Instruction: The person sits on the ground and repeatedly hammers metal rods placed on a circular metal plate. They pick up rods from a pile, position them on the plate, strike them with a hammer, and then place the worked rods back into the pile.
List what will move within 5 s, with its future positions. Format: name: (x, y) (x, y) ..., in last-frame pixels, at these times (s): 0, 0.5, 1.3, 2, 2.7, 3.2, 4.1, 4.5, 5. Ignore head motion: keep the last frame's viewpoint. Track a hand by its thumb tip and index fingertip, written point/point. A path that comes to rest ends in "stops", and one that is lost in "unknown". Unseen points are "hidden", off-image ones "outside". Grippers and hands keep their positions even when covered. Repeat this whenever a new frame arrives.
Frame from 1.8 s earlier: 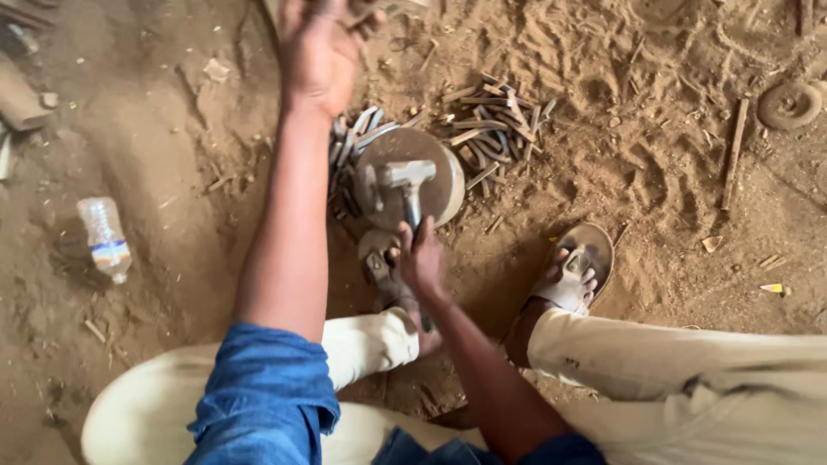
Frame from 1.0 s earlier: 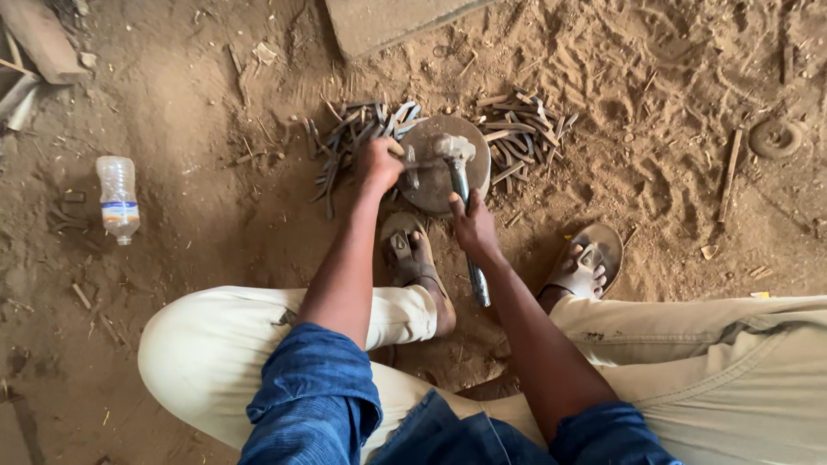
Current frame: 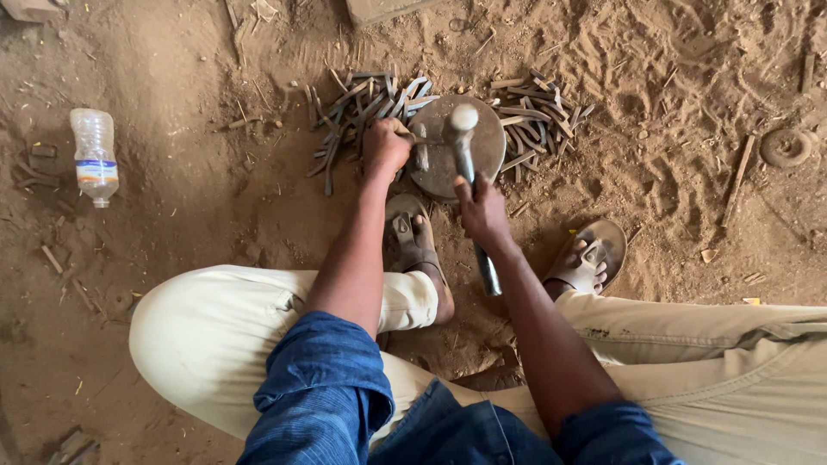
metal-handled hammer: (465, 165) (563, 117) (478, 153) (505, 160) (471, 182) hidden hidden hidden (462, 167)
short metal rod: (416, 138) (433, 138) (435, 141) (426, 147) hidden hidden hidden hidden hidden
left hand: (414, 137)/(408, 137) (417, 134)/(412, 134) (421, 134)/(412, 136) (409, 131)/(408, 145) (517, 81)/(521, 74) (506, 120)/(514, 126) (507, 126)/(515, 129) (512, 134)/(514, 138) (554, 47)/(557, 33)
right hand: (464, 177)/(467, 182) (514, 149)/(514, 133) (475, 165)/(482, 172) (496, 175)/(502, 187) (459, 186)/(473, 187) (467, 204)/(462, 210) (490, 189)/(471, 187) (479, 192)/(461, 201) (455, 197)/(472, 183)

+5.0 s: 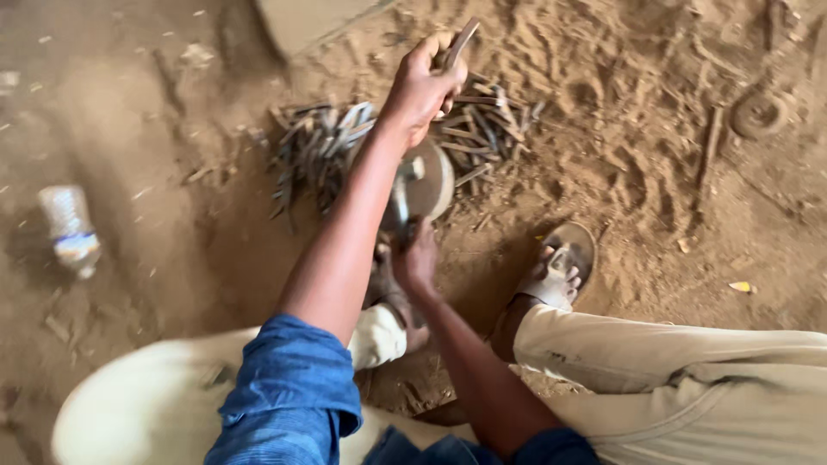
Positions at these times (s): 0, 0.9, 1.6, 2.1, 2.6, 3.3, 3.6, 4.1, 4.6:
metal-handled hammer: (401, 204) (436, 198) (395, 198) (395, 194) (397, 208) (417, 208) (420, 200) (414, 209) (405, 198)
short metal rod: (456, 49) (368, 182) (370, 178) (372, 180) (363, 178) (310, 159) hidden hidden hidden
left hand: (460, 76)/(462, 59) (348, 177)/(345, 186) (354, 178)/(348, 179) (356, 175)/(347, 178) (360, 177)/(353, 180) (299, 156)/(288, 163) (294, 139)/(255, 129) (476, 177)/(471, 159) (573, 95)/(572, 104)
right hand: (398, 236)/(413, 219) (431, 215)/(441, 216) (393, 212)/(404, 200) (392, 211)/(411, 200) (408, 220)/(423, 198) (413, 220)/(427, 213) (416, 215)/(430, 204) (407, 224)/(419, 215) (409, 218)/(420, 216)

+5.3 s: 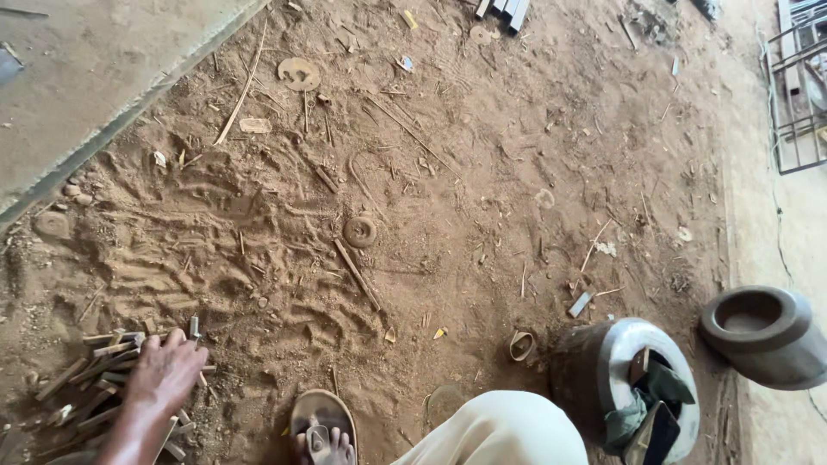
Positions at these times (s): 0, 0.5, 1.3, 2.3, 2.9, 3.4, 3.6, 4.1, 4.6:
short metal rod: hidden (162, 388) outside outside outside outside outside outside outside
left hand: (186, 366)/(193, 358) (144, 398)/(136, 388) outside outside outside outside outside outside outside
right hand: (314, 403)/(320, 396) outside/(246, 462) outside outside outside outside outside outside outside

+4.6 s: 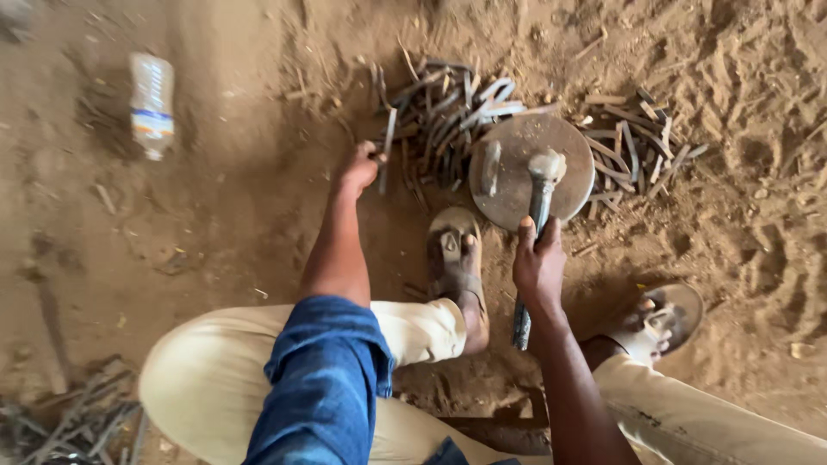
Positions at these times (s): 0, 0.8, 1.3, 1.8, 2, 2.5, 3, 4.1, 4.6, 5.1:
metal-handled hammer: (539, 207) (540, 198) (530, 191) (530, 191) (531, 190) (536, 190) (536, 191) (537, 193) stops
Y-shaped joined pair of metal rods: (386, 149) (433, 129) (502, 203) (496, 227) (480, 215) (435, 215) (451, 247) (433, 230) (385, 195) hidden
left hand: (382, 153)/(377, 147) (425, 140)/(431, 115) (441, 211)/(477, 175) (441, 226)/(455, 175) (432, 226)/(421, 167) (397, 229)/(417, 169) (412, 264)/(430, 183) (389, 227)/(430, 166) (390, 180)/(358, 157) (387, 180)/(384, 170)
right hand: (527, 218)/(535, 222) (529, 210)/(537, 212) (522, 207)/(545, 206) (521, 204)/(543, 202) (521, 202)/(546, 201) (525, 204)/(548, 202) (526, 203)/(537, 203) (527, 207)/(545, 206) (526, 207)/(552, 206) (524, 211)/(540, 211)

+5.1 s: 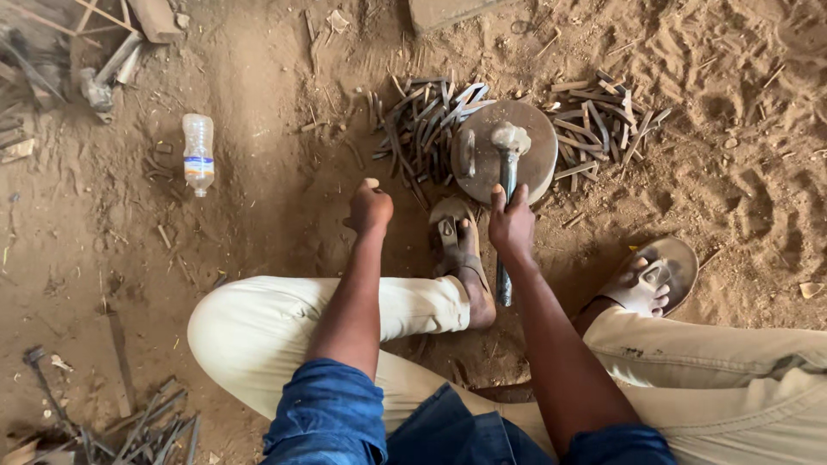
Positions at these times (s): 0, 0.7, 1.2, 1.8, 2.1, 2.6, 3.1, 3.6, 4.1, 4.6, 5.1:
metal-handled hammer: (509, 176) (482, 180) (465, 183) (478, 168) (514, 169) (547, 168) (547, 168) (538, 179) (510, 192) (468, 183) (539, 122)
short metal rod: hidden hidden hidden (663, 64) (508, 77) (481, 130) (470, 139) (460, 148) (451, 155) (448, 152) (457, 149)
left hand: (378, 186)/(375, 179) (544, 123)/(551, 115) (565, 155)/(561, 160) (657, 78)/(655, 80) (516, 95)/(517, 75) (502, 132)/(497, 119) unknown
right hand: (498, 188)/(517, 188) (462, 204)/(478, 200) (455, 221)/(462, 223) (472, 203)/(492, 194) (501, 188)/(507, 189) (537, 187)/(532, 190) (534, 176)/(530, 181) (524, 166)/(518, 182) (514, 195)/(505, 210) (462, 204)/(479, 183) (481, 164)/(496, 139)

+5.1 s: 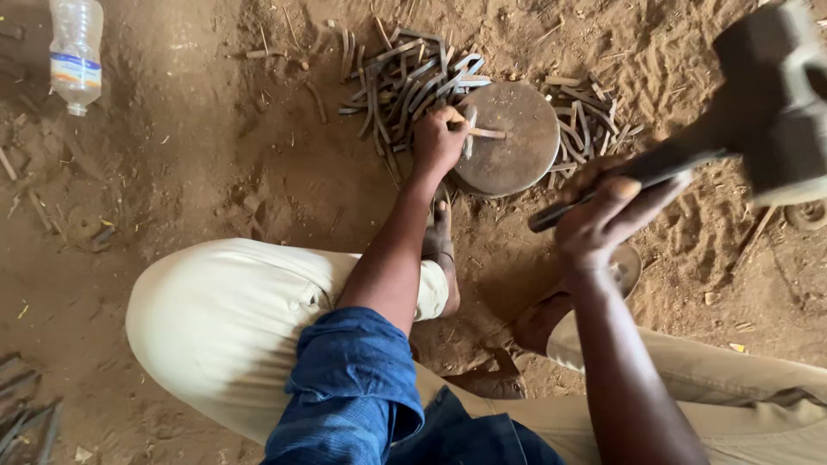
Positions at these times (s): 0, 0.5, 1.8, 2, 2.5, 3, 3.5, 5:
metal-handled hammer: (691, 145) (546, 167) (541, 169) (557, 169) (582, 154) (560, 174) (528, 176) (551, 190)
short metal rod: (479, 130) (477, 133) (475, 139) (479, 146) (502, 173) (503, 174) (501, 169) (485, 185)
left hand: (466, 124)/(462, 125) (465, 127)/(460, 125) (466, 127)/(458, 129) (471, 147)/(467, 158) (495, 191)/(495, 202) (493, 189)/(490, 200) (492, 189)/(491, 199) (483, 184)/(483, 187)
right hand: (597, 171)/(610, 146) (539, 188)/(544, 185) (539, 188)/(546, 184) (549, 191)/(550, 188) (570, 181)/(562, 182) (549, 186)/(549, 191) (531, 202)/(533, 214) (542, 210)/(548, 209)

